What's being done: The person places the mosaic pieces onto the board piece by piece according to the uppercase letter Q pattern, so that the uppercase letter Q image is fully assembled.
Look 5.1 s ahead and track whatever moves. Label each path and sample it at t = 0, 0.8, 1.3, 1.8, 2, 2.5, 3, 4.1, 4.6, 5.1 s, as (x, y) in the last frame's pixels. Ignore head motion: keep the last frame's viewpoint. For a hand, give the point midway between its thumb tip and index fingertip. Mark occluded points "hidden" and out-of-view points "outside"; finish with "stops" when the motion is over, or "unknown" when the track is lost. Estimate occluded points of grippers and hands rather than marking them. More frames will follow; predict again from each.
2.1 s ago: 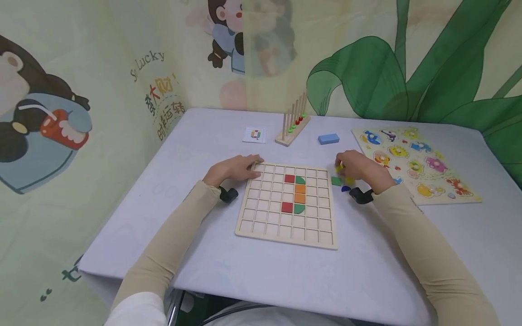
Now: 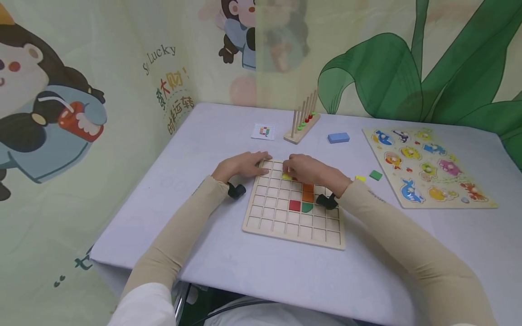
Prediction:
green square mosaic piece: (376, 175) (376, 175) (376, 175) (373, 173) (371, 168) (348, 158) (308, 167) (286, 182) stops
right hand: (284, 176) (317, 169) (371, 173) (374, 175) (371, 170) (343, 160) (304, 169) (282, 185) (288, 184) (334, 178)

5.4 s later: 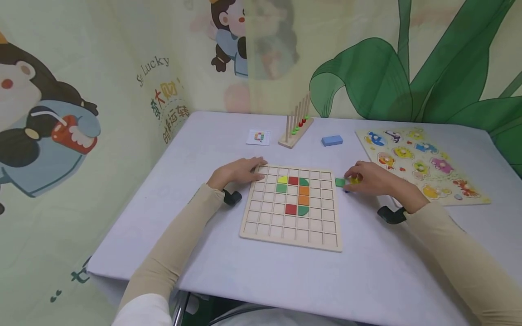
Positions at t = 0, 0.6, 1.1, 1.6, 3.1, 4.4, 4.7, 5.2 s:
green square mosaic piece: (340, 182) (340, 181) (313, 184) (281, 193) stops
right hand: (343, 184) (341, 184) (314, 188) (283, 199) (285, 197) (357, 179) stops

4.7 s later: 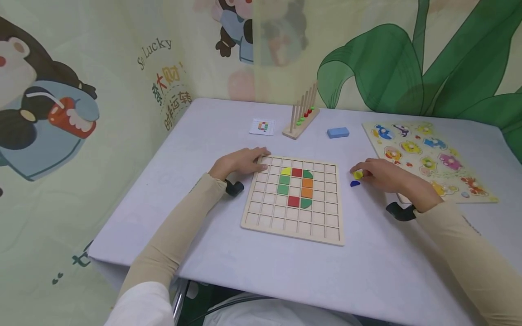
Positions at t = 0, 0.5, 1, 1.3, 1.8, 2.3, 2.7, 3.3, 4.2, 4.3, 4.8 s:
yellow quarter-circle mosaic piece: (358, 175) (360, 173) (360, 172) (345, 174) (310, 185) (281, 198) stops
dark blue semicircle mosaic piece: (355, 183) (355, 183) (355, 183) (355, 183) (355, 183) (355, 183) (355, 183) (355, 183) (354, 184) (355, 183) (340, 193)
right hand: (357, 176) (361, 175) (361, 176) (347, 179) (312, 191) (284, 204) (282, 203) (282, 204) (353, 185) (353, 187) (341, 198)

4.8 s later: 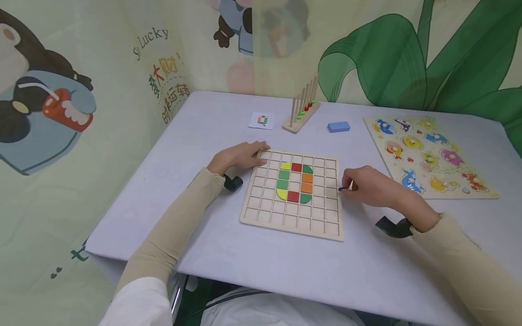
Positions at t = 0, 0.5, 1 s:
dark blue semicircle mosaic piece: (341, 189) (308, 209) (300, 208)
right hand: (342, 193) (309, 217) (301, 217)

